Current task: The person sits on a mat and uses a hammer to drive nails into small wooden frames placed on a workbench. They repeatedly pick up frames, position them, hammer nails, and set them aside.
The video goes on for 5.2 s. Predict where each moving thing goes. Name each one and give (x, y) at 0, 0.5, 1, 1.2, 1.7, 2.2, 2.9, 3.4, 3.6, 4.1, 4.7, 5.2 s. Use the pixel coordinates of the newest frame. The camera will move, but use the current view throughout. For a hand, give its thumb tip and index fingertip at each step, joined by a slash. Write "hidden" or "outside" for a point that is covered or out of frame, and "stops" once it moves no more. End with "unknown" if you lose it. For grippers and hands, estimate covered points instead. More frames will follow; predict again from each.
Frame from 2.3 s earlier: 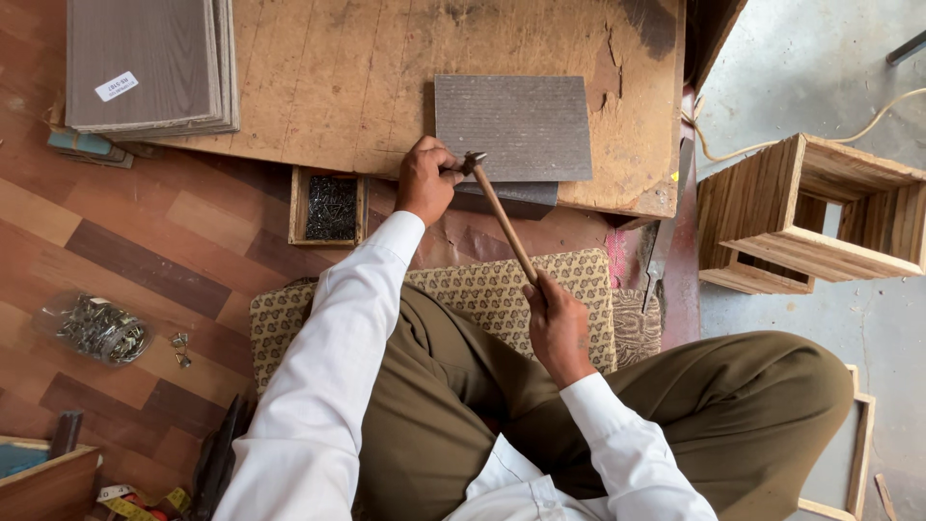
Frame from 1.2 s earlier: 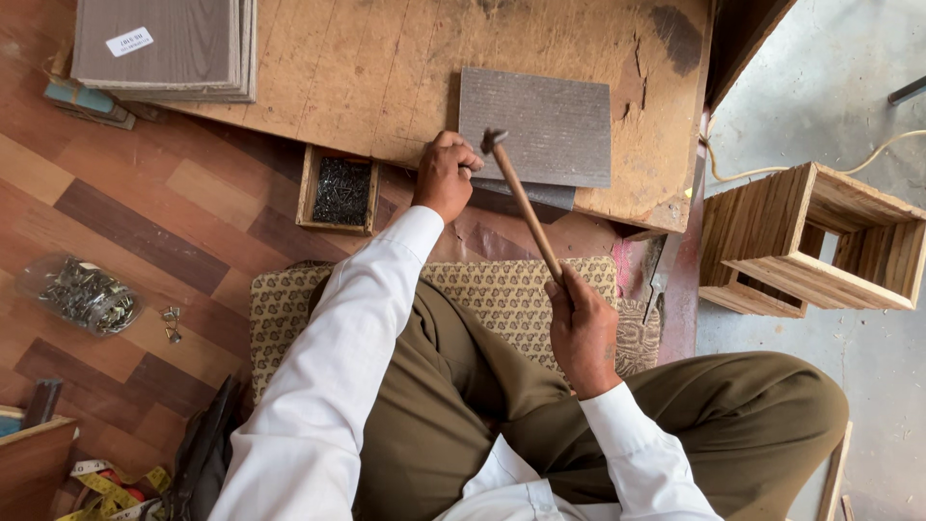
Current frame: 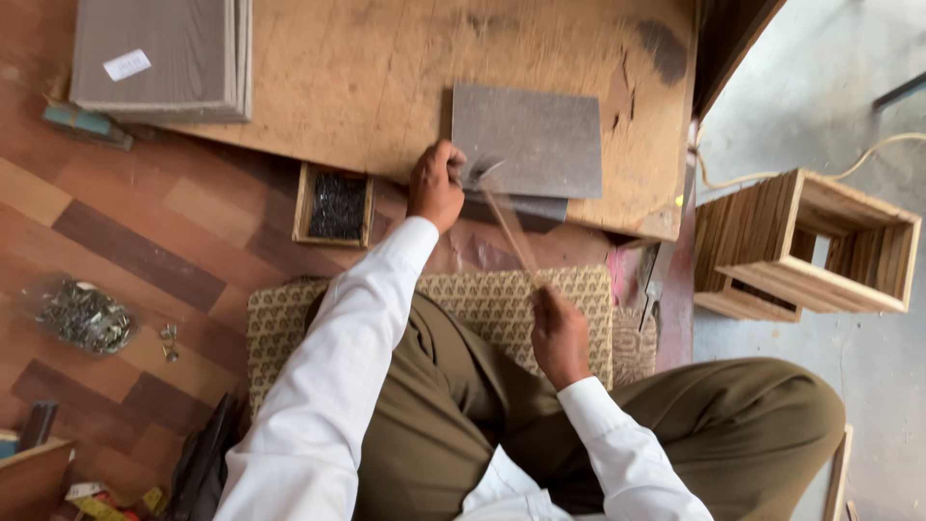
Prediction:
wooden-handled hammer: (511, 232) (568, 228) (705, 204) (721, 257) (721, 257) (675, 256) (615, 275) (625, 283) (629, 283) (625, 285) (633, 273) (643, 261)
wooden frame with ribbed grey backing: (527, 140) (527, 140) (522, 144) (517, 142) (468, 149) (493, 121) stops
left hand: (448, 176)/(456, 160) (450, 177)/(456, 160) (450, 182)/(444, 167) (452, 174)/(443, 165) (475, 198)/(460, 170) (444, 168)/(429, 142) (344, 217)/(355, 209) (343, 210)/(336, 207) (342, 203)/(341, 196) (444, 175)/(451, 170) (491, 176)/(495, 175) (494, 175)/(495, 176)
right hand: (539, 295)/(548, 280) (570, 290)/(572, 279) (602, 221)/(629, 203) (590, 180)/(590, 176) (519, 266)/(524, 244) (613, 303)/(653, 289) (568, 306)/(575, 290) (567, 307)/(577, 290) (569, 308)/(578, 291) (567, 308)/(576, 291) (569, 306)/(574, 292) (580, 302)/(558, 305)

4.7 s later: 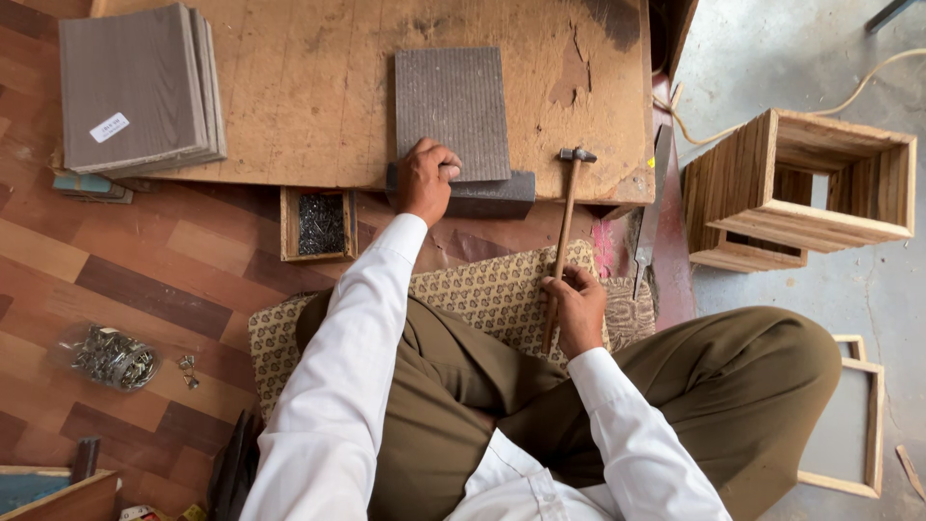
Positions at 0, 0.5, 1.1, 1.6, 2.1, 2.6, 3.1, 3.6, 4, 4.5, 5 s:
wooden-handled hammer: (564, 234) (564, 225) (502, 222) (510, 202) (498, 215) (524, 205) (584, 233) stops
wooden frame with ribbed grey backing: (451, 114) (451, 114) (451, 114) (451, 114) (451, 114) (451, 114) (449, 114) (456, 120) (527, 160) (516, 84) (466, 120)
small triangular metal hanger: (192, 381) (192, 381) (192, 381) (192, 381) (192, 381) (192, 381) (192, 381) (192, 381) (192, 381) (182, 375) (172, 369)
left hand: (451, 168)/(454, 166) (454, 166)/(454, 167) (457, 173)/(454, 170) (444, 170)/(448, 160) (434, 163)/(442, 155) (433, 156)/(442, 149) (414, 172)/(393, 162) (422, 173)/(410, 166) (422, 191)/(421, 194) (343, 203)/(334, 192) (160, 370)/(152, 357)
right hand: (548, 281)/(552, 267) (555, 275)/(536, 281) (532, 287)/(538, 272) (539, 280)/(543, 265) (532, 277)/(537, 262) (548, 276)/(557, 261) (575, 273)/(564, 278) (557, 260)/(568, 242) (624, 167)/(598, 161) (568, 152)/(570, 121) (484, 207)/(481, 199)

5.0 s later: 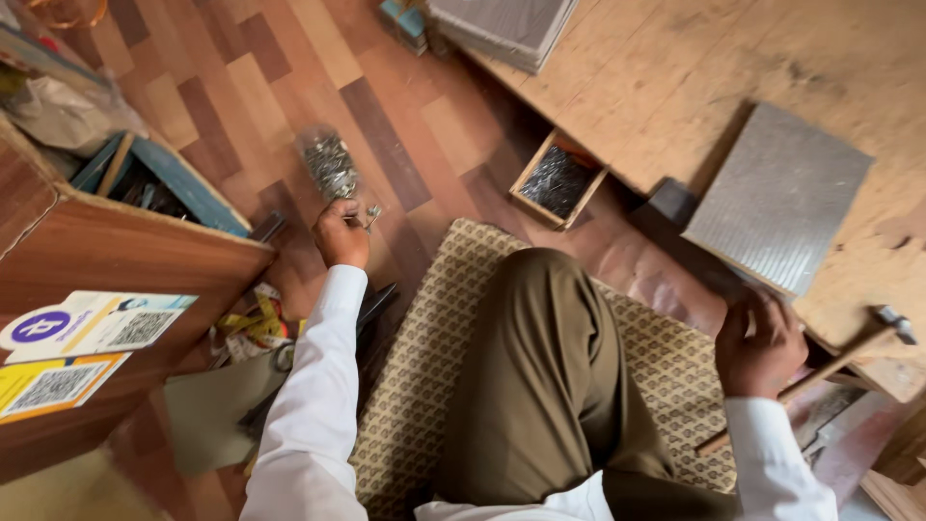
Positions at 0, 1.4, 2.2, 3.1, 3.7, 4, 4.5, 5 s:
wooden frame with ribbed grey backing: (778, 198) (778, 198) (778, 198) (757, 226) (757, 228) (760, 228) (755, 228) (752, 230)
small triangular metal hanger: (357, 220) (592, 291) hidden (724, 300) (727, 304) (726, 303) (721, 305) (715, 307)
left hand: (354, 216)/(357, 202) (575, 280)/(571, 286) (689, 271)/(676, 250) (698, 285)/(706, 279) (697, 287)/(704, 279) (699, 288)/(706, 278) (693, 291)/(698, 279) (694, 295)/(698, 279)
right hand: (735, 300)/(738, 290) (627, 341)/(639, 315) (784, 344)/(776, 345) (733, 309)/(723, 304) (735, 310)/(727, 306) (738, 309)/(728, 306) (732, 311)/(720, 306) (723, 311)/(714, 306)

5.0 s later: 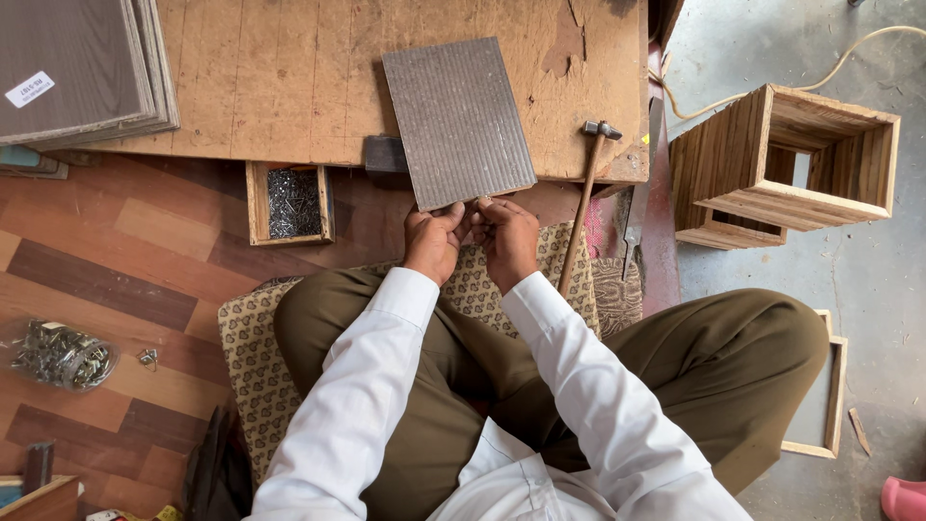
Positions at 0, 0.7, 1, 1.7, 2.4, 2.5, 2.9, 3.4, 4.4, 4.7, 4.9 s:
wooden-handled hammer: (582, 210) (582, 210) (582, 210) (571, 216) (570, 215) (569, 216) (572, 215) (571, 215) (516, 205) (520, 199) (514, 212)
wooden frame with ribbed grey backing: (457, 123) (458, 122) (459, 120) (456, 83) stops
small triangular metal hanger: (479, 203) (476, 199) (475, 199) (462, 163) stops
left hand: (458, 205)/(454, 189) (459, 206)/(457, 192) (456, 202)/(454, 189) (416, 175)/(408, 177) (305, 208)/(304, 206) (305, 210)/(302, 209) (344, 177)/(346, 163) (456, 148)/(458, 148) stops
right hand: (485, 201)/(477, 203) (483, 200)/(475, 201) (483, 195)/(473, 198) (543, 269)/(558, 243) (538, 257)/(549, 247) (539, 256)/(549, 246) (540, 256)/(549, 246) (539, 256)/(550, 245) (530, 262)/(539, 244) (533, 258)/(540, 241) (527, 262)/(533, 247)

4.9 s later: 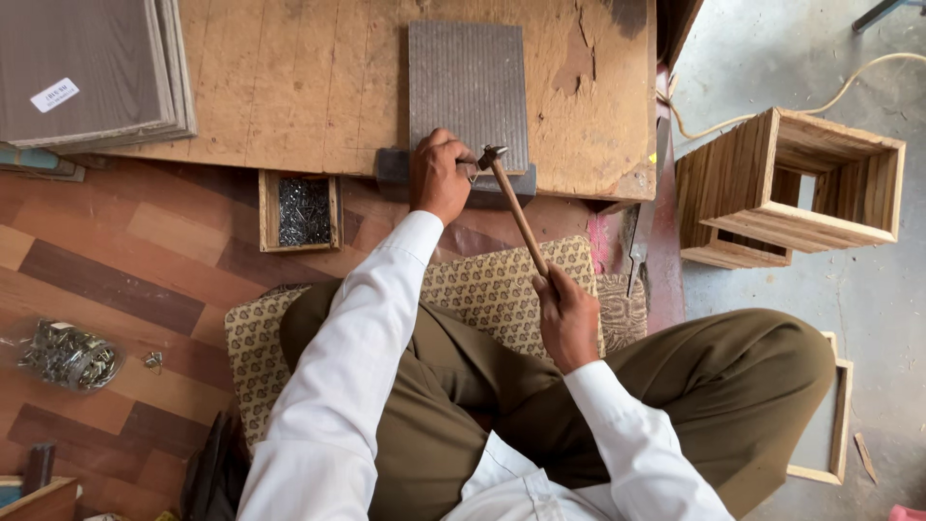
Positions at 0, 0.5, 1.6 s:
wooden-handled hammer: (524, 227) (531, 208) (570, 240)
left hand: (470, 166)/(470, 165) (451, 155)/(451, 155) (474, 177)/(473, 180)
right hand: (536, 277)/(541, 263) (548, 269)/(553, 252) (592, 258)/(593, 250)

